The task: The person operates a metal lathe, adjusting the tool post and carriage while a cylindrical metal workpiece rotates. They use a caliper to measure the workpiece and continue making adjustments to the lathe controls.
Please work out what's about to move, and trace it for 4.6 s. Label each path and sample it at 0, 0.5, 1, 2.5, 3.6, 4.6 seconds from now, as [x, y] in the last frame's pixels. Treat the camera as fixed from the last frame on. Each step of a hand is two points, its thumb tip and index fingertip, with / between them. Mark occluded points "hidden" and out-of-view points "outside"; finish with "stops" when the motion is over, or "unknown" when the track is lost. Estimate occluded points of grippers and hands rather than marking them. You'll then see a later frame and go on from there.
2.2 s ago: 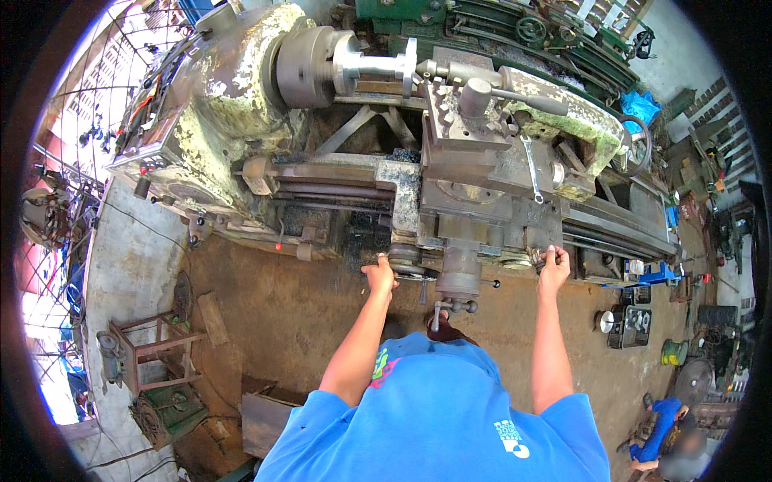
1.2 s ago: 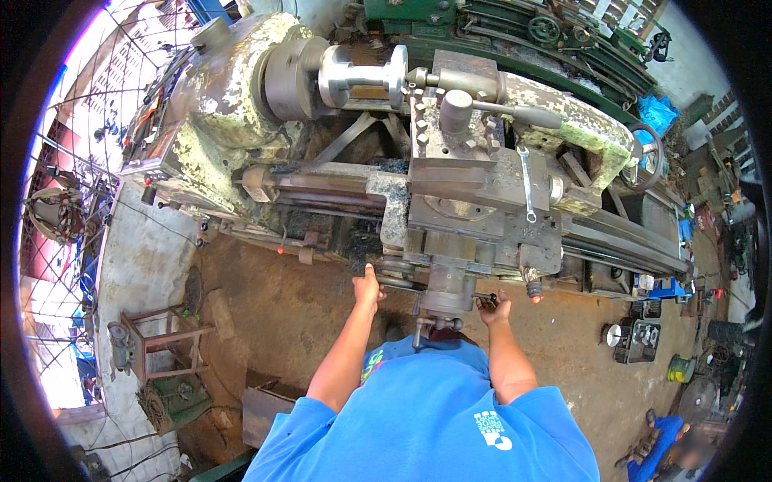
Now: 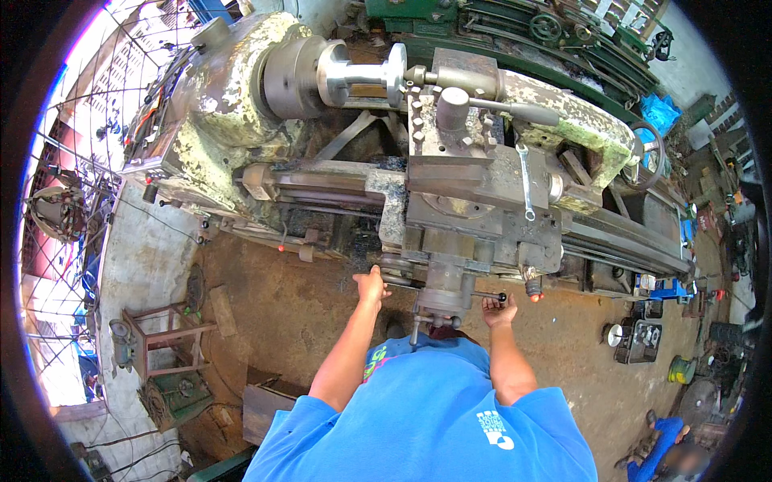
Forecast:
lathe carriage handwheel: [396, 284] [396, 282] [396, 282] [395, 282] [378, 286] [374, 298]
left hand: [376, 266]/[365, 276] [378, 270]/[362, 277] [376, 269]/[368, 275] [375, 269]/[372, 274] [359, 295]/[367, 298] [365, 281]/[358, 285]
right hand: [510, 292]/[496, 295] [547, 293]/[543, 295] [546, 268]/[544, 271] [546, 269]/[544, 271] [540, 271]/[538, 274] [529, 290]/[528, 290]

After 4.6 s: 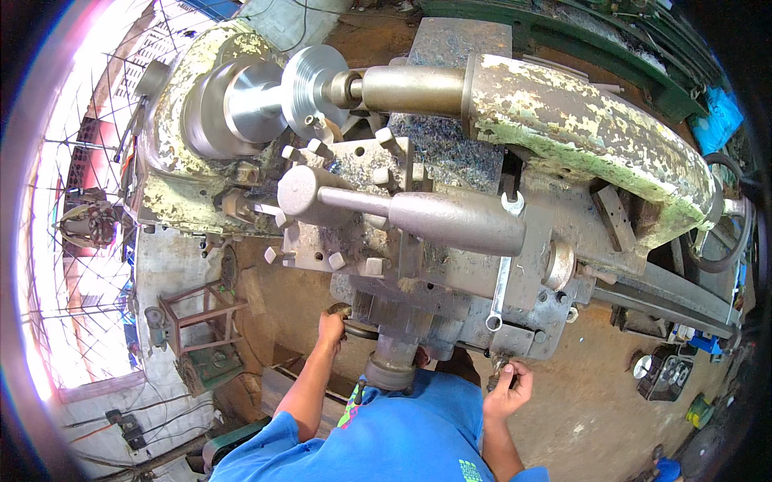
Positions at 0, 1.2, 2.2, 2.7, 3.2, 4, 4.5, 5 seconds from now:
steel vernier caliper: hidden hidden hidden hidden hidden [732, 263] hidden outside
cross-slide dial with crank: [390, 375] [411, 362] [393, 379] stops
left hand: [343, 312]/[341, 311] [405, 337]/[409, 340] [354, 328]/[352, 326] [371, 339]/[371, 335] [370, 335]/[366, 328] [292, 419]/[268, 407] [182, 326]/[166, 310] outside
right hand: [509, 368]/[509, 366] [523, 355]/[522, 354] [546, 339]/[557, 342] [541, 329]/[545, 335] [549, 331]/[556, 334] [728, 271]/[733, 271] unknown

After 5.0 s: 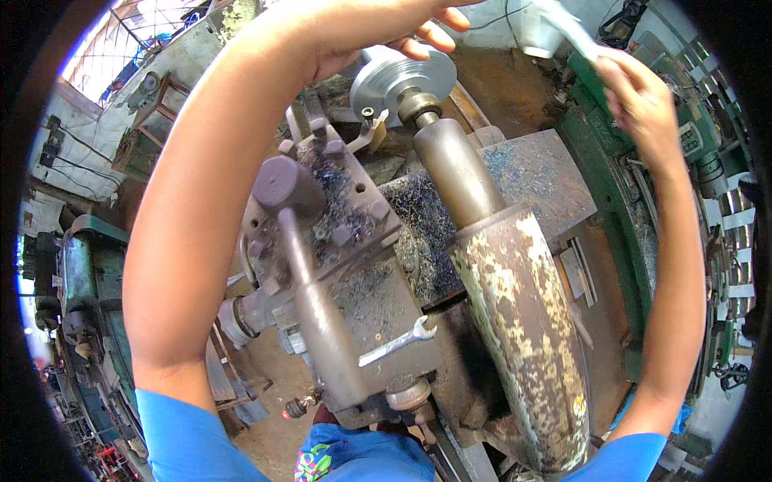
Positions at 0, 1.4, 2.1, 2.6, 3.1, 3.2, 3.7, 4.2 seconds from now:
steel vernier caliper: [573, 31] [435, 67] stops
left hand: outside/[469, 8] [379, 74]/[377, 69] [379, 71]/[377, 59] [378, 73]/[373, 60] [382, 70]/[377, 59] [382, 69]/[377, 59] [375, 71]/[373, 61] [381, 73]/[377, 65]
right hand: [612, 72]/[599, 62] [474, 71]/[475, 58] [473, 68]/[472, 62] stops

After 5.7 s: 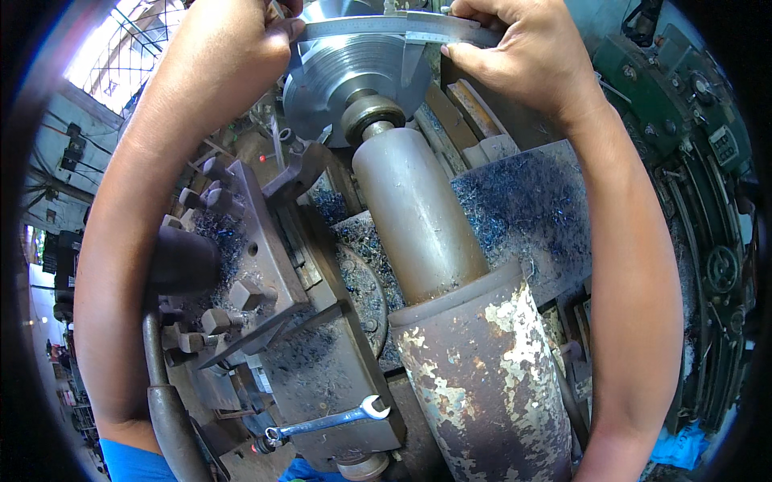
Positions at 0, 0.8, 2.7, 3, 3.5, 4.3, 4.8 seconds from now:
steel vernier caliper: [398, 27] [394, 22] hidden outside outside outside outside
left hand: [299, 21]/[299, 11] [284, 26]/[281, 15] outside outside outside [261, 443]/[261, 441] [236, 417]/[236, 413]

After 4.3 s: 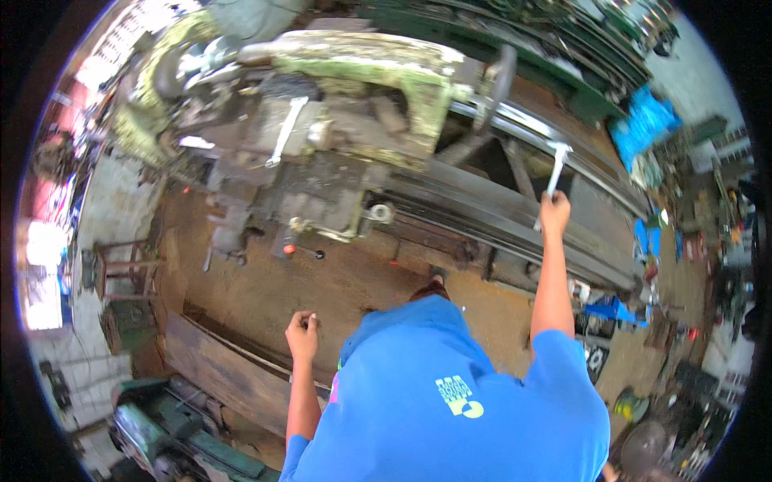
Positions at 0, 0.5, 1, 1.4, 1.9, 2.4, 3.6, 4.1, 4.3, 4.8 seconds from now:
steel vernier caliper: [555, 178] [359, 176] [299, 144] stops
lathe carriage handwheel: [217, 202] [217, 202] [217, 202] [217, 202] [217, 202] [213, 217] [224, 221] [219, 217] stops
thin spindle control lever: hidden [395, 255] [395, 255] [395, 255] [407, 282] [392, 292] hidden hidden hidden hidden
left hand: [313, 318]/[313, 318] [291, 346]/[290, 347] [253, 334]/[252, 335] [234, 311]/[235, 313] [208, 253]/[209, 256] [229, 217]/[230, 227] [230, 219]/[231, 225] [226, 222]/[228, 225] stops
right hand: [543, 193]/[544, 196] [368, 228]/[368, 222] [309, 164]/[310, 163] [399, 197]/[410, 198] [410, 268]/[424, 270] [384, 298]/[388, 298] [218, 247]/[261, 238] [219, 245]/[259, 236] [220, 245]/[258, 236] [224, 249]/[262, 239]

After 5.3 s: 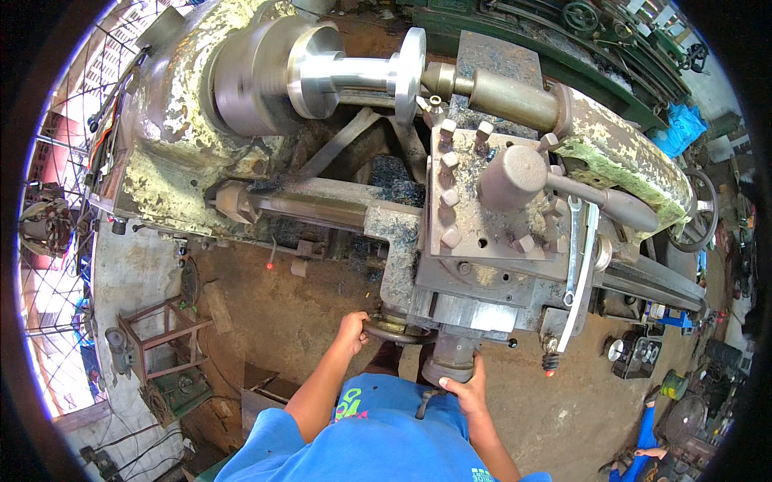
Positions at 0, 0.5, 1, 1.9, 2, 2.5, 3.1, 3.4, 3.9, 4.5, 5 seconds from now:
ribbed feed lever with red tip: [550, 361] [550, 361] [550, 361] [546, 354] [546, 354] [550, 345] stops
lever with black ball knob: [511, 342] [510, 342] [495, 337] stops
left hand: [367, 317]/[365, 319] [376, 320]/[367, 319] [372, 312]/[351, 310] [383, 306]/[350, 307] [383, 306]/[349, 306] [384, 308]/[355, 307] [383, 309]/[360, 306] [384, 308]/[353, 307] [383, 306]/[364, 304] [379, 305]/[377, 314] [380, 306]/[371, 306]
right hand: [441, 381]/[465, 347] [503, 343]/[505, 341] [503, 328]/[500, 332] [554, 335]/[552, 336] [555, 331]/[556, 333] [558, 324]/[557, 327] stops

